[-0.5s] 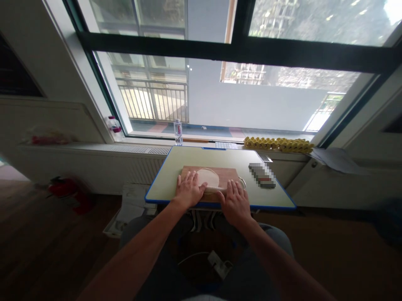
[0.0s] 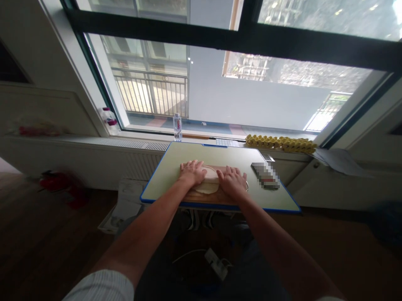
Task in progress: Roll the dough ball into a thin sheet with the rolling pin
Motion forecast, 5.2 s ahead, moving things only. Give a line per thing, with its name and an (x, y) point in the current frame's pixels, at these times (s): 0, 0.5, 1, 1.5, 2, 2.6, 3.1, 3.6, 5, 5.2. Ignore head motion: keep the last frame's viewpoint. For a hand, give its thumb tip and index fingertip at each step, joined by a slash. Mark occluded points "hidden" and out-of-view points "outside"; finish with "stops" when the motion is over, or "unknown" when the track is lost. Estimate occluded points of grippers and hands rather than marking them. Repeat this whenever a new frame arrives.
wooden rolling pin: (211, 180) (212, 191) (212, 181) (212, 182) (212, 188) (206, 189) (203, 180) (202, 185) (202, 178) (203, 178)
left hand: (206, 169)/(202, 162) (205, 182)/(202, 172) (203, 172)/(201, 165) (205, 173)/(204, 165) (204, 191)/(206, 185) (197, 174)/(196, 174) (198, 162)/(195, 160) (196, 170)/(196, 168) (196, 161)/(194, 162) (198, 162)/(195, 163)
right hand: (219, 171)/(226, 166) (222, 188)/(230, 178) (219, 176)/(227, 171) (219, 177)/(227, 170) (220, 192)/(222, 186) (217, 179)/(217, 179) (212, 164)/(218, 161) (211, 177)/(215, 170) (210, 163)/(214, 161) (209, 164)/(214, 162)

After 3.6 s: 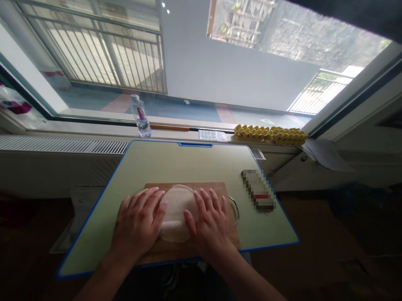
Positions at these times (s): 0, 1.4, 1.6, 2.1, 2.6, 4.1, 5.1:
wooden rolling pin: (174, 226) (176, 205) (178, 204) (177, 210) (176, 203) (180, 207) (183, 197)
left hand: (164, 203)/(166, 193) (167, 179)/(164, 177) (169, 181)/(166, 179) (165, 194)/(165, 186) (167, 185)/(166, 183) (173, 194)/(173, 187) (177, 188)/(174, 182)
right hand: (187, 210)/(194, 192) (186, 183)/(194, 174) (186, 185)/(193, 176) (187, 203)/(194, 188) (186, 194)/(192, 185) (187, 201)/(195, 188) unknown

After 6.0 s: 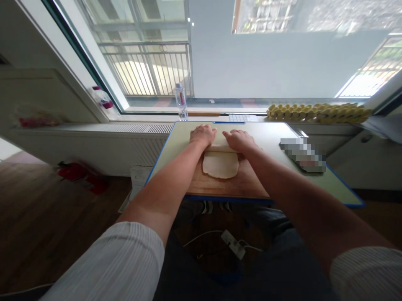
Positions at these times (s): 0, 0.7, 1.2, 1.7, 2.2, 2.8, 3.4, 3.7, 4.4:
wooden rolling pin: (220, 149) (223, 174) (220, 160) (222, 175) (221, 167) (221, 173) (221, 177) (218, 164) (243, 151)
left hand: (216, 128)/(210, 131) (214, 168)/(206, 155) (216, 148)/(211, 144) (213, 177)/(209, 163) (214, 161)/(213, 153) (212, 175)/(211, 161) (210, 185)/(210, 168) (209, 162)/(211, 154) (227, 178)/(228, 177)
right hand: (224, 131)/(229, 135) (228, 179)/(233, 162) (225, 152)/(231, 146) (230, 187)/(236, 168) (228, 168)/(234, 154) (228, 185)/(234, 166) (230, 194)/(235, 173) (225, 170)/(230, 157) (247, 160)/(249, 161)

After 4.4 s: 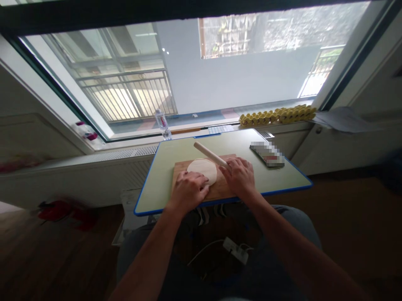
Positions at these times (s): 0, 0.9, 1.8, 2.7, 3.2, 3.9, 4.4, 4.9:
wooden rolling pin: (217, 160) (209, 170) (207, 178) (206, 181) (203, 172) (202, 172) (201, 173) (201, 165)
flattened dough sheet: (202, 172) (203, 184) (199, 179) stops
left hand: (207, 185)/(208, 184) (200, 183)/(202, 179) (196, 169)/(196, 163) (196, 174)/(195, 167) (194, 159)/(193, 160) (193, 162)/(192, 162) (191, 163)/(191, 161) (190, 152)/(189, 155)
right hand: (221, 166)/(224, 167) (219, 177)/(220, 174) (214, 165)/(214, 159) (214, 170)/(214, 162) (207, 159)/(209, 158) (207, 162)/(206, 160) (207, 163)/(205, 162) (202, 152)/(206, 151)

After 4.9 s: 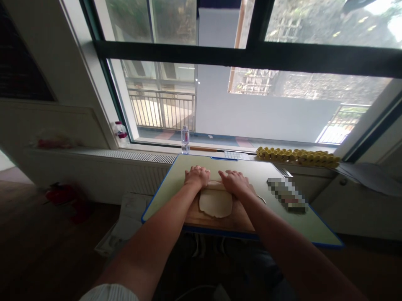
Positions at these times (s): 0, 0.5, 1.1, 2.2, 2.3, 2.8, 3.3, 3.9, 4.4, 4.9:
wooden rolling pin: (215, 186) (217, 182) (213, 190) (209, 205) (211, 203) (213, 188) (212, 193) (204, 193) (199, 187) (199, 187)
left hand: (209, 170)/(206, 173) (207, 162)/(205, 165) (209, 177)/(209, 172) (198, 195)/(199, 186) (202, 189)/(202, 182) (209, 174)/(207, 171) (207, 198)/(205, 194) (199, 189)/(196, 183) (191, 178)/(191, 179) (193, 177)/(189, 181)
right hand: (220, 174)/(222, 173) (224, 162)/(227, 169) (220, 185)/(222, 182) (211, 221)/(218, 202) (214, 210)/(222, 194) (218, 180)/(224, 176) (220, 186)/(221, 184) (206, 183)/(206, 175) (198, 171)/(200, 167) (203, 173)/(204, 171)

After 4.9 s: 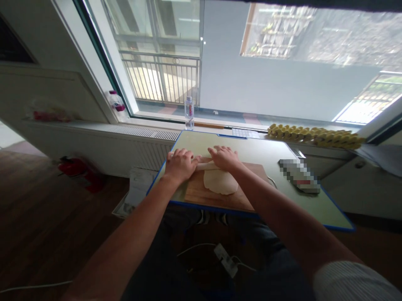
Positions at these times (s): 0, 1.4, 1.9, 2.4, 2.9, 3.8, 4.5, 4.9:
wooden rolling pin: (205, 166) (220, 161) (224, 182) (235, 166) (231, 161) (218, 168) (215, 166) (221, 180)
flattened dough sheet: (220, 180) (220, 180) (220, 180) (220, 180) (222, 183) (222, 189) stops
left hand: (198, 155)/(193, 159) (216, 150)/(212, 146) (215, 186)/(215, 173) (210, 159)/(212, 146) (216, 168)/(218, 162) (211, 158)/(210, 156) (211, 154)/(209, 154) (214, 172)/(212, 167)
right hand: (209, 151)/(210, 149) (224, 156)/(223, 152) (232, 187)/(238, 174) (238, 173)/(241, 171) (233, 167)/(234, 168) (222, 162)/(221, 159) unknown

